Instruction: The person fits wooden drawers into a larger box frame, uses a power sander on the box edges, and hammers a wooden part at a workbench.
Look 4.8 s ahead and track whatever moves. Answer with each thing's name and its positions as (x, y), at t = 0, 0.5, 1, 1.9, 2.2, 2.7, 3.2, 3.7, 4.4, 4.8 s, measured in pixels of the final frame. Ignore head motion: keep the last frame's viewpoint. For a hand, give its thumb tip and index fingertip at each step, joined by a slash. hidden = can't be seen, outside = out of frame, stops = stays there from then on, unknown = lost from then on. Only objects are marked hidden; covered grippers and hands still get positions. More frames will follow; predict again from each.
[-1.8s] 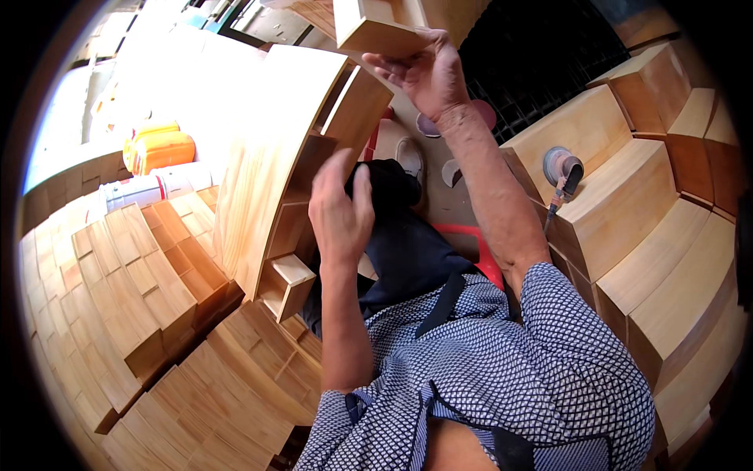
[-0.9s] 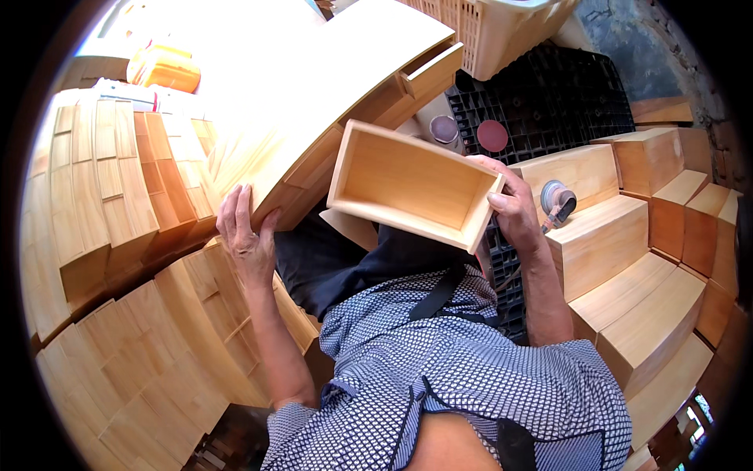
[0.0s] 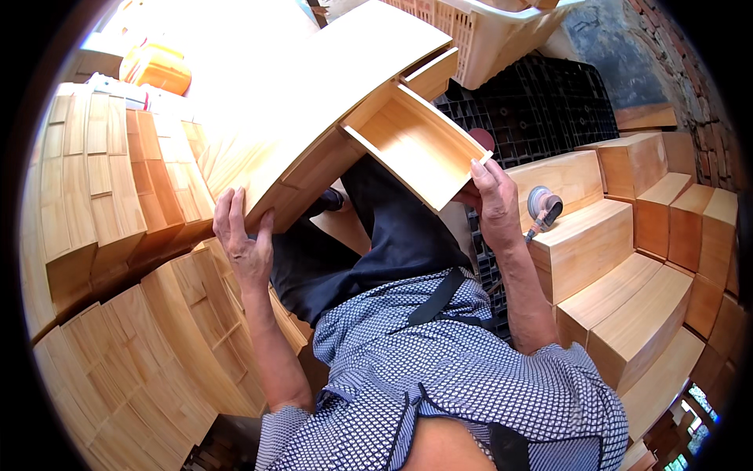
wooden drawer cabinet: (320, 112) (320, 114) (322, 111) (322, 118) (321, 124) (310, 133) (304, 127) (304, 109) (303, 106) (302, 100)
wooden drawer: (414, 144) (387, 133) (373, 124) (368, 119) (341, 125) (299, 108) (295, 99) (288, 73) (304, 57) (304, 57)
small wooden drawer: (271, 205) (271, 205) (271, 205) (271, 205) (231, 195) (195, 179) (191, 172) (191, 142) (192, 125) (192, 125)
wooden drawer: (431, 73) (431, 73) (431, 73) (431, 73) (423, 99) (383, 76) (362, 60) (349, 32) (362, 17) outside
left hand: (267, 215)/(241, 190) (264, 217)/(239, 192) (264, 216)/(237, 192) (262, 214)/(247, 202) (212, 202)/(215, 187) (181, 184)/(201, 172) (184, 174)/(197, 172) (193, 147)/(193, 159) (198, 136)/(187, 150) (194, 132)/(168, 136)
right hand: (476, 162)/(460, 157) (422, 138)/(416, 138) (380, 116)/(406, 121) (477, 57)/(438, 56) (469, 83)/(449, 69) (421, 120)/(445, 69) (399, 116)/(439, 46) (396, 83)/(428, 28) (376, 23)/outside unknown

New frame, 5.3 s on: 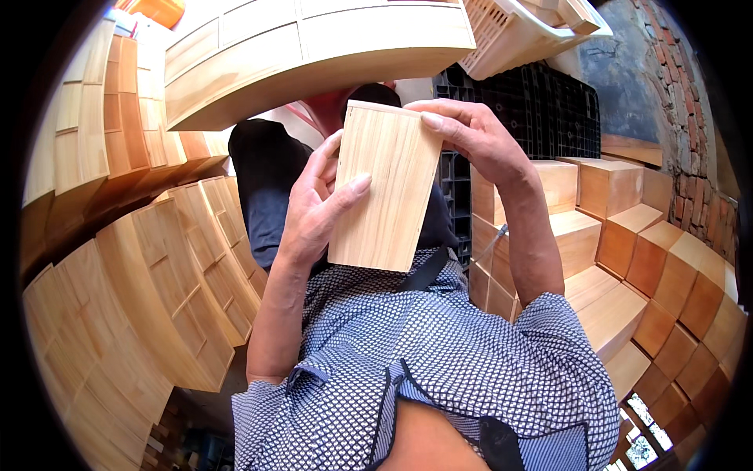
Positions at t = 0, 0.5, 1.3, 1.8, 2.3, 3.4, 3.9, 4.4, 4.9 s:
wooden drawer cabinet: (312, 49) (312, 49) (312, 49) (312, 49) (312, 49) (312, 49) (316, 38) (353, 53) (357, 30)
wooden drawer: (339, 6) (339, 6) (339, 6) (339, 6) (339, 6) (339, 6) (339, 6) outside outside
small wooden drawer: (192, 51) (192, 51) (192, 51) (192, 51) (192, 51) (192, 51) (192, 51) (264, 100) outside
wooden drawer: (384, 186) (377, 186) (384, 187) (387, 190) (371, 198) (305, 212) (228, 175) (317, 236) (205, 141)
left hand: (368, 180)/(348, 136) (365, 181)/(343, 139) (375, 188)/(344, 139) (364, 165)/(349, 144) (338, 144)/(338, 126) (235, 178)/(264, 147) (172, 131)/(209, 110) (307, 196)/(311, 160) (178, 108)/(214, 101)
right hand: (429, 117)/(408, 115) (437, 137)/(413, 115) (426, 129)/(410, 117) (428, 126)/(409, 123) (433, 128)/(403, 123) (485, 73)/(483, 64) (464, 24)/(452, 18) outside outside

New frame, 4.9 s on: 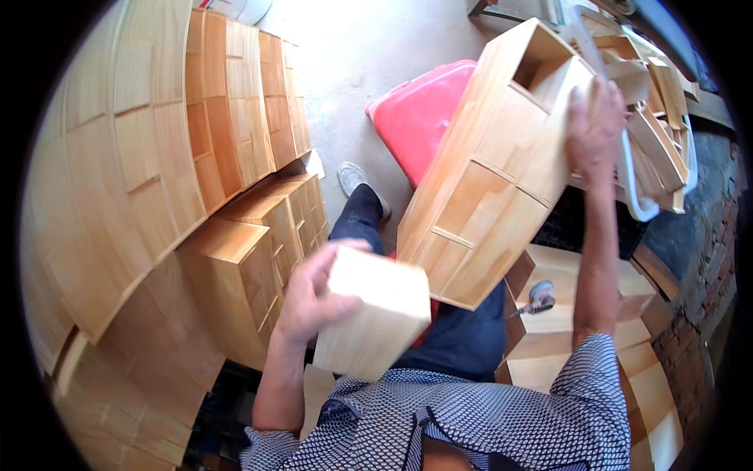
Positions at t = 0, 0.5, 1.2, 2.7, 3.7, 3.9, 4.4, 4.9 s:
wooden drawer: (371, 313) (307, 309) (148, 328) hidden hidden hidden hidden hidden
left hand: (358, 303)/(363, 244) (263, 232)/(294, 206) (47, 206)/(111, 109) unknown
right hand: (578, 95)/(599, 79) (503, 181)/(542, 161) (503, 185)/(534, 165) unknown

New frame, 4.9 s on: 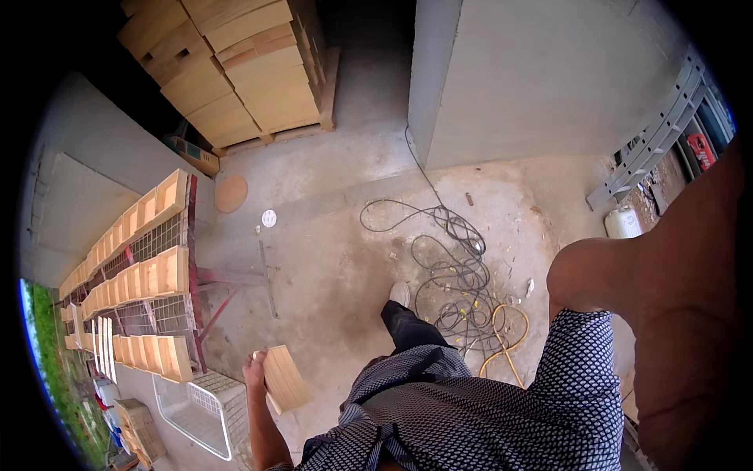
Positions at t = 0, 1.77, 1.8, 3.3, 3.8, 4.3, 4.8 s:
wooden drawer: (285, 378) (387, 5) (392, 2) (501, 14) stops
wooden-handled hammer: hidden (532, 23) (532, 23) (532, 23) (540, 25) (521, 6) (517, 14)
left hand: (265, 351)/(265, 355) outside/(390, 2) outside (498, 9)/(497, 15) stops

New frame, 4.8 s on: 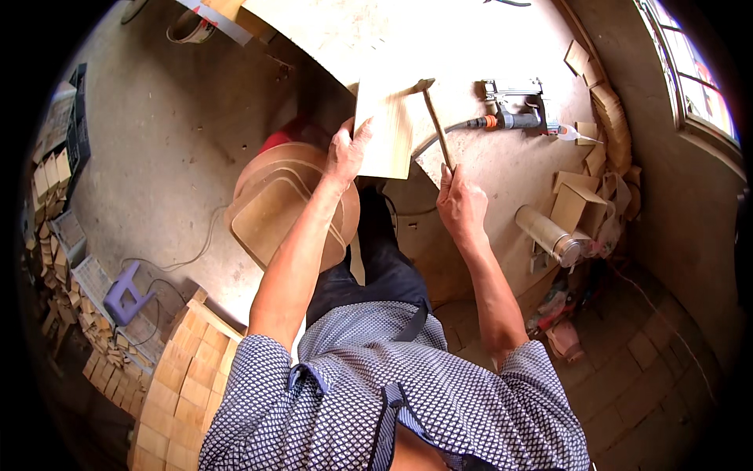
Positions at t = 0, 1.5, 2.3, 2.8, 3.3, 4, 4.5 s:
wooden drawer: (385, 130) (386, 121) (352, 234) (333, 350) (353, 412) (344, 433) (367, 388)
wooden-handled hammer: (437, 127) (499, 170) (490, 172) stops
left hand: (374, 121)/(371, 120) (371, 120)/(369, 115) (328, 277)/(327, 219) (327, 364)/(316, 319) (354, 414)/(356, 391) (339, 436)/(352, 424) (389, 388)/(387, 360)
right hand: (444, 170)/(455, 180) (489, 199)/(473, 208) (429, 196)/(418, 167) (382, 344)/(376, 309) (360, 421)/(385, 411) (368, 446)/(372, 434) (392, 394)/(408, 379)

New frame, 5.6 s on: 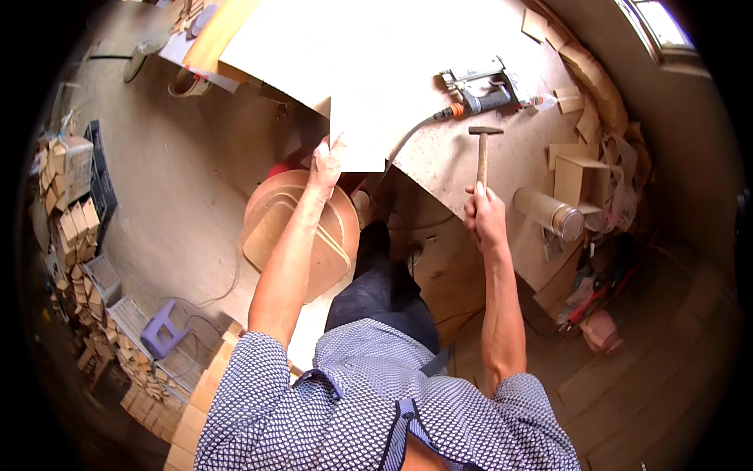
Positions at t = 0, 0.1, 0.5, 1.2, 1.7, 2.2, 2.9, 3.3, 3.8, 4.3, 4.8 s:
wooden drawer: (359, 132) (364, 130) (370, 134) (368, 136) (368, 132) (368, 133) (368, 135) (359, 142) (443, 297) (398, 419) (401, 455)
wooden-handled hammer: (482, 167) (472, 149) (416, 112) (410, 120) (400, 116) (407, 117) (403, 116) (485, 170) (494, 181) (494, 181) hidden
left hand: (343, 133)/(344, 132) (352, 131)/(352, 130) (357, 135)/(359, 131) (356, 136)/(356, 133) (356, 136)/(356, 133) (356, 133)/(356, 131) (356, 135)/(357, 135) (331, 142)/(346, 136) (419, 302)/(427, 272) (413, 422)/(429, 404) (409, 458)/(427, 448)
right hand: (474, 187)/(465, 197) (464, 187)/(465, 195) (419, 151)/(430, 159) (415, 154)/(428, 162) (410, 152)/(420, 160) (414, 153)/(424, 163) (407, 153)/(417, 162) (474, 180)/(461, 192) (499, 299)/(500, 273) (412, 432)/(424, 423) (392, 460)/(398, 457)

